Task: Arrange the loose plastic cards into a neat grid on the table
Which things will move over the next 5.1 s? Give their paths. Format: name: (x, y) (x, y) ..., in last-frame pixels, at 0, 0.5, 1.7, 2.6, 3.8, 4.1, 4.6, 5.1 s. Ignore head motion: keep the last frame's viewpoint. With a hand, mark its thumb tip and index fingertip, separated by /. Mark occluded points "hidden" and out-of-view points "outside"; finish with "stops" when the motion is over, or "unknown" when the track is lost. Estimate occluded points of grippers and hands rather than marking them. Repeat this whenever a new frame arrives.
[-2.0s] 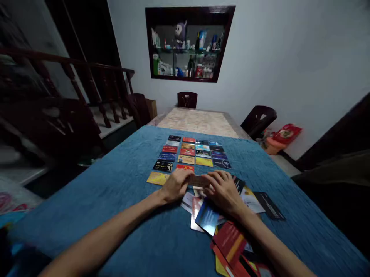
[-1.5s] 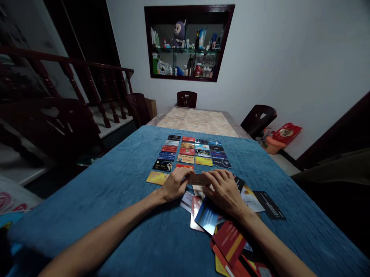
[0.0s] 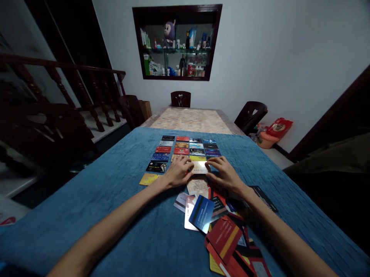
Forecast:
blue plastic card: (202, 214) (202, 214) (202, 214) (202, 214) (200, 214) (200, 209) (200, 197) (199, 190)
left hand: (192, 173)/(194, 169) (192, 173)/(193, 171) (193, 171)/(193, 173) (199, 193)/(198, 191) (202, 232)/(195, 215) (197, 224)/(191, 218) (193, 204)/(192, 206) (188, 190)/(190, 192)
right hand: (207, 172)/(204, 165) (206, 173)/(204, 170) (205, 173)/(204, 169) (208, 187)/(202, 186) (209, 212)/(198, 204) (205, 212)/(197, 203) (208, 194)/(201, 193) (211, 189)/(205, 188)

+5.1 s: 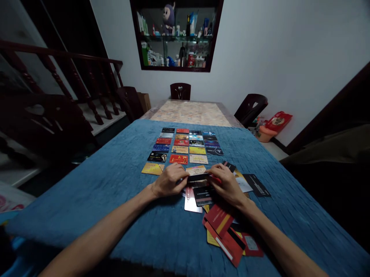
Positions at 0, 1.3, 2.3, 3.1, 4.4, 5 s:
blue plastic card: (198, 178) (192, 169) (196, 173) (192, 173) (160, 147) (160, 148)
left hand: (188, 177)/(190, 179) (188, 169)/(190, 168) (186, 175)/(194, 165) (185, 177)/(189, 165) (155, 152)/(159, 143) (154, 152)/(159, 146)
right hand: (209, 176)/(203, 175) (202, 175)/(199, 174) (207, 171)/(203, 171) (202, 178)/(199, 166) (169, 152)/(168, 143) (167, 153)/(167, 147)

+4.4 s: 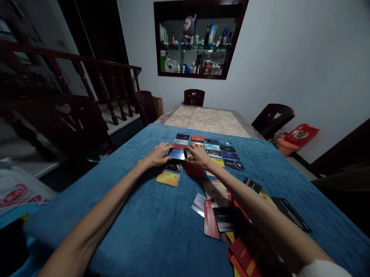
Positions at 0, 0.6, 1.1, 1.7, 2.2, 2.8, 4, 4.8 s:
left hand: (170, 159)/(175, 149) (169, 158)/(174, 152) (169, 158)/(173, 154) (169, 157)/(173, 152) (175, 154)/(177, 154) (201, 172)/(201, 175) (246, 196)/(246, 195) (245, 196)/(248, 196)
right hand: (185, 160)/(184, 150) (182, 160)/(182, 154) (183, 160)/(183, 157) (182, 159)/(183, 155) (195, 157)/(194, 157) (230, 172)/(227, 173) (260, 209)/(256, 203) (263, 206)/(257, 207)

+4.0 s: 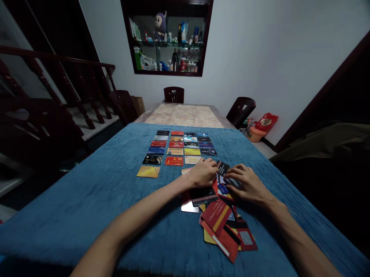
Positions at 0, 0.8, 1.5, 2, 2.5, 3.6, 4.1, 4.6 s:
left hand: (215, 176)/(216, 175) (216, 177)/(218, 176) (219, 180)/(221, 177) (221, 176)/(219, 177) (220, 164)/(222, 165) (219, 157)/(224, 158) (228, 164)/(227, 165) (223, 164)/(223, 157)
right hand: (227, 184)/(223, 180) (228, 182)/(225, 183) (226, 183)/(224, 177) (228, 180)/(223, 174) (231, 170)/(227, 169) (227, 171)/(225, 169) (226, 170)/(223, 165) (232, 166)/(230, 165)

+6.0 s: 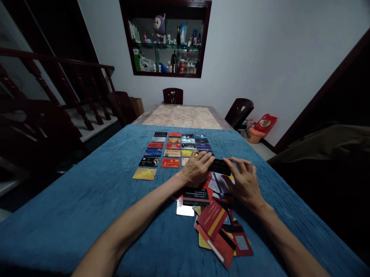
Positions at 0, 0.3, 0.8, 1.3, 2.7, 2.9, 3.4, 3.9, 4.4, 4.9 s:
black plastic card: (220, 166) (218, 167) (205, 161) (183, 146) (161, 134) stops
left hand: (212, 170)/(215, 159) (210, 169)/(214, 160) (199, 163)/(202, 155) (175, 150)/(181, 142) (156, 136)/(160, 133) (156, 136)/(159, 135) (156, 137)/(160, 136) (154, 137)/(159, 136) (155, 135)/(159, 134) (163, 135)/(165, 138)
right hand: (226, 172)/(222, 159) (226, 173)/(221, 158) (215, 167)/(210, 155) (191, 153)/(188, 143) (167, 136)/(164, 132) (166, 136)/(164, 133) (166, 137)/(164, 134) (167, 137)/(164, 134) (169, 136)/(166, 134) (180, 134)/(179, 137)

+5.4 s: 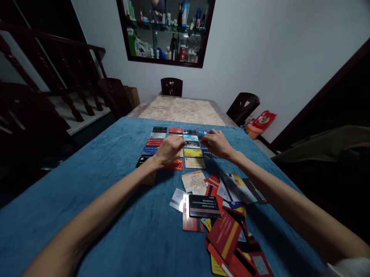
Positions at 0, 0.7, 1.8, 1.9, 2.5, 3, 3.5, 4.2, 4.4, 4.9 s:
lavender card with dark stripe: (228, 189) (228, 189) (229, 187) (229, 186) (226, 183) (227, 182) (227, 181) (225, 178) (225, 176) (222, 173)
left hand: (182, 144)/(184, 148) (208, 178)/(211, 176) (218, 192)/(225, 187) (216, 192)/(223, 186) (218, 190)/(217, 187) (221, 187)/(216, 188) (213, 179)/(220, 181) (213, 177)/(220, 176) (211, 175)/(218, 174) (209, 172)/(216, 167)
right hand: (202, 143)/(201, 146) (230, 168)/(229, 171) (229, 191)/(229, 186) (228, 194)/(227, 186) (230, 193)/(224, 186) (235, 191)/(229, 188) (238, 183)/(229, 181) (234, 181)/(226, 173) (234, 180)/(228, 169) (230, 178)/(227, 167)

